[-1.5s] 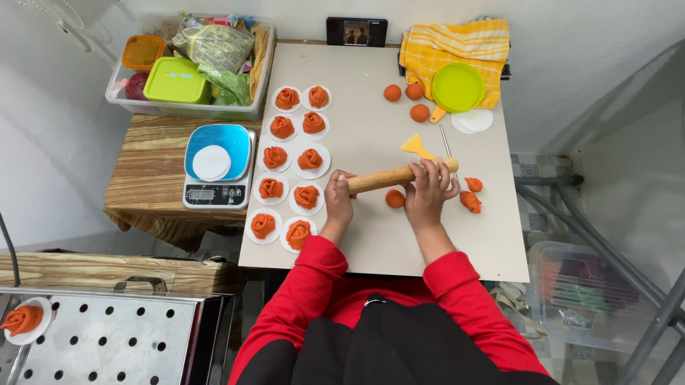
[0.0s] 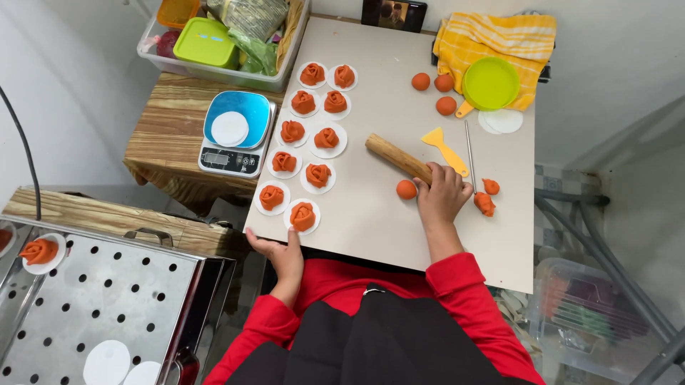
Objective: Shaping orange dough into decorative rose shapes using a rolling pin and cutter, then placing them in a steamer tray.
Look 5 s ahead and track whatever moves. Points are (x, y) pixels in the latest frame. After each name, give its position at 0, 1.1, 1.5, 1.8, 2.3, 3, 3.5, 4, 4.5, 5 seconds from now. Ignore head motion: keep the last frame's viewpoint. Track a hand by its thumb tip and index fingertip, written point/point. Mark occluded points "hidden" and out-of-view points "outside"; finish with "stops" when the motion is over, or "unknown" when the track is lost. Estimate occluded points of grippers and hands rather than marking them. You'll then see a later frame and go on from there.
orange dough rose on paper liner: (303, 216) (290, 230) (274, 244) (273, 245) (213, 257) (87, 261) stops
left hand: (295, 230)/(249, 229) (280, 242)/(281, 247) (259, 248)/(266, 244) (257, 252)/(262, 249) (193, 268)/(199, 256) (71, 275)/(63, 273) (65, 276)/(56, 276) (152, 222)/(146, 213) (261, 196)/(258, 194) (262, 204)/(258, 213)

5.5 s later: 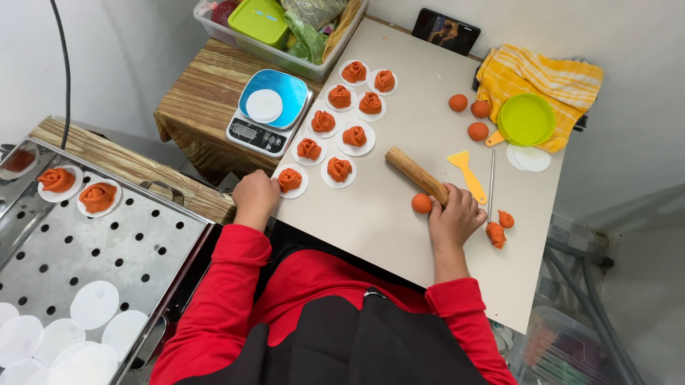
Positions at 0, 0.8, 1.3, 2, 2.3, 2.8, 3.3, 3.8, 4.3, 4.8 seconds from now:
orange dough rose on paper liner: (289, 180) (284, 176) (284, 173) (133, 201) (136, 213) (134, 219) stops
orange dough rose on paper liner: (339, 169) (339, 169) (339, 169) (339, 169) (339, 169) (339, 169) (341, 170) (342, 182) (340, 185) (342, 189)
left hand: (275, 180)/(266, 187) (269, 177)/(267, 178) (287, 168)/(264, 159) (128, 198)/(97, 193) (123, 207)/(96, 210) (184, 186)/(164, 168) (351, 185)/(333, 158) (351, 192)/(338, 174) (343, 199)/(331, 172) (343, 201)/(333, 176)

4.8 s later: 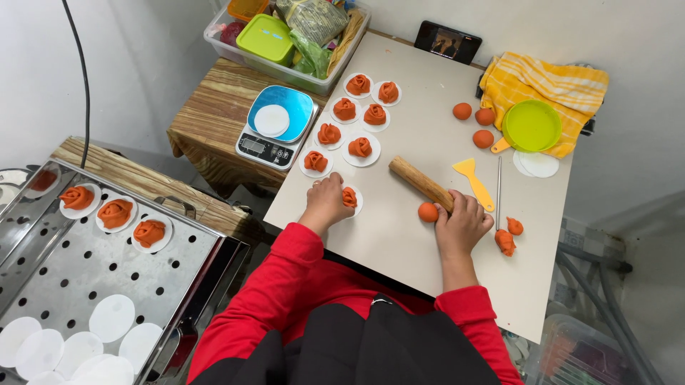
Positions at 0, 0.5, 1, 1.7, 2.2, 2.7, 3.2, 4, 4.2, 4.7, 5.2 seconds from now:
orange dough rose on paper liner: (348, 198) (344, 205) (245, 223) (179, 248) stops
bunch of round white paper liners: (86, 351) (86, 351) (86, 351) (86, 351) (86, 351) (84, 373) (92, 368) outside outside (94, 374) (104, 363)
left hand: (349, 210)/(339, 186) (346, 217)/(338, 195) (265, 234)/(241, 209) (189, 253)/(165, 239) (90, 274)/(69, 277) (81, 337)/(57, 343) (97, 350)/(49, 364) (79, 352)/(56, 354) outside (87, 367)/(37, 380) (78, 361)/(50, 380)

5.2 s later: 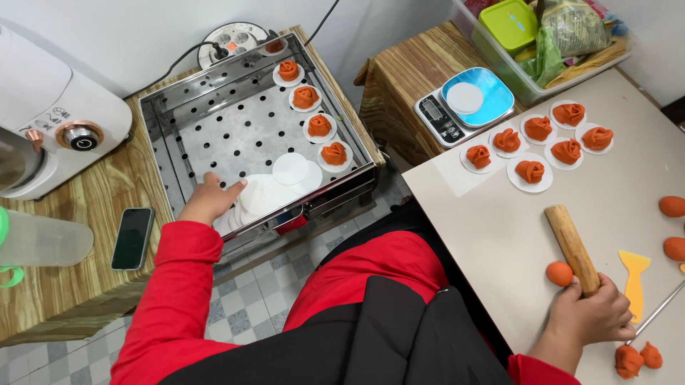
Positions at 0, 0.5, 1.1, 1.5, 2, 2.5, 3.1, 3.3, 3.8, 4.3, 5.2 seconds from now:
wooden rolling pin: (575, 258) (575, 257) (575, 258) (575, 256) (573, 255) (575, 256) (575, 255) (575, 254) (573, 253) (572, 255) (590, 263)
bunch of round white paper liners: (268, 192) (267, 194) (283, 187) (294, 179) (306, 175) (304, 177) (300, 180) (290, 179) (269, 174) (481, 181) (540, 236)
left hand: (243, 180)/(216, 180) (230, 208)/(206, 214) (236, 195)/(225, 203) (269, 184)/(264, 195) (317, 166)/(302, 145) (305, 193)/(297, 168) (291, 192)/(294, 172) (289, 185)/(292, 177) (265, 178)/(264, 168) (444, 195)/(444, 179) (501, 245)/(519, 222)
right hand: (576, 282)/(597, 280) (576, 281)/(598, 281) (576, 283)/(596, 281) (576, 281)/(596, 280) (574, 279)/(595, 277) (575, 280)/(596, 278) (576, 279)/(596, 277) (576, 278)/(596, 276) (576, 279)/(594, 276) (585, 273)/(599, 271) (506, 256)/(548, 257)

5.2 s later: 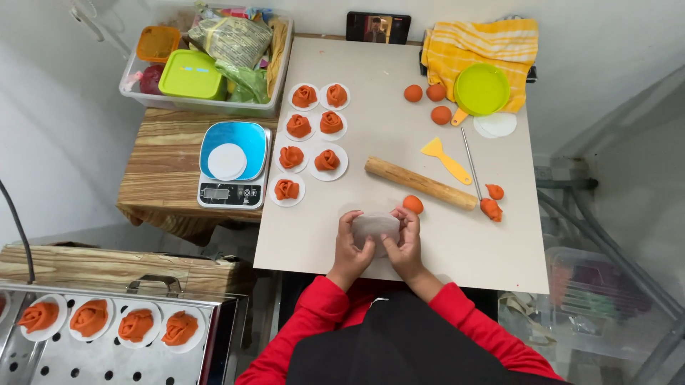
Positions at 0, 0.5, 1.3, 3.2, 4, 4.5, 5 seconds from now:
wooden rolling pin: (421, 183) (421, 183) (421, 183) (421, 183) (421, 183) (417, 182) (414, 168)
bunch of round white paper liners: (376, 232) (379, 233) (504, 78) (480, 93) stops
left hand: (368, 238)/(359, 213) (364, 236)/(364, 224) (362, 226)/(354, 202) (362, 200)/(342, 177) (365, 196)/(335, 175) (363, 196)/(334, 175) (354, 196)/(338, 182)
right hand: (380, 236)/(399, 209) (383, 232)/(387, 220) (496, 86)/(529, 71) outside (456, 217)/(458, 207) (445, 202)/(441, 184) (420, 188)/(418, 177)

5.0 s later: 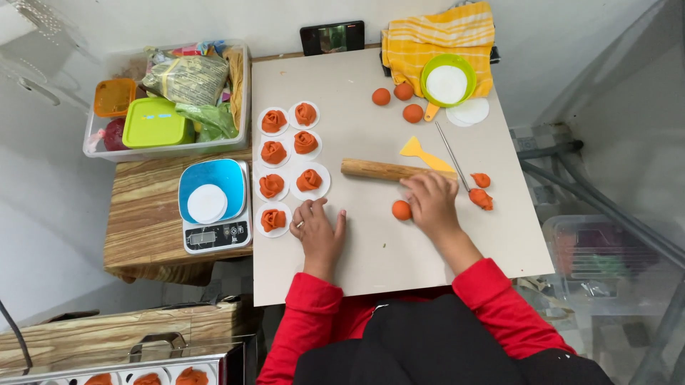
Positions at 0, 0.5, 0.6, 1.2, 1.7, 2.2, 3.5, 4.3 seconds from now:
left hand: (342, 213)/(324, 203) (339, 212)/(330, 207) (339, 213)/(329, 208) (338, 213)/(330, 209) (335, 214)/(329, 210) (335, 213)/(327, 210) (335, 214)/(329, 211) (412, 218)/(397, 206)
right hand: (407, 193)/(403, 182) (377, 251)/(378, 238) (380, 252)/(383, 243) (394, 244)/(398, 246) (506, 161)/(506, 163) (509, 156)/(506, 165) (412, 186)/(413, 167) (412, 185)/(420, 166)

